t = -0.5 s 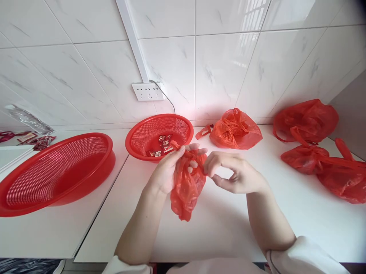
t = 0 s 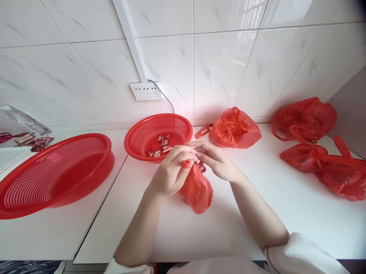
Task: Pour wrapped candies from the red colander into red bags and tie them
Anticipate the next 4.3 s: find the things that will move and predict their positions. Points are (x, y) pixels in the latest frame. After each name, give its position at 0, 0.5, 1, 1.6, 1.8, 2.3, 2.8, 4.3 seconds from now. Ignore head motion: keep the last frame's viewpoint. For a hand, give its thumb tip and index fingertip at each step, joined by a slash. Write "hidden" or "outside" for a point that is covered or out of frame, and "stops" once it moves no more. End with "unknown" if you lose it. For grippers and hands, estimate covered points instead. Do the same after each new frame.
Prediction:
red plastic bag of candies: (195, 187) (187, 197) (195, 169) (195, 176) (195, 174) (198, 185) (199, 188) (189, 175)
left hand: (190, 163)/(200, 163) (186, 153)/(194, 154) (193, 164)/(194, 165) (178, 146)/(176, 157) (181, 146)/(181, 149) (200, 163)/(196, 165) (202, 192)/(190, 195) (180, 145)/(190, 150)
right hand: (196, 154)/(188, 149) (189, 177)/(192, 174) (200, 151)/(199, 155) (208, 143)/(209, 153) (209, 151)/(202, 146) (202, 158)/(197, 156) (197, 165)/(198, 168) (201, 165)/(191, 142)

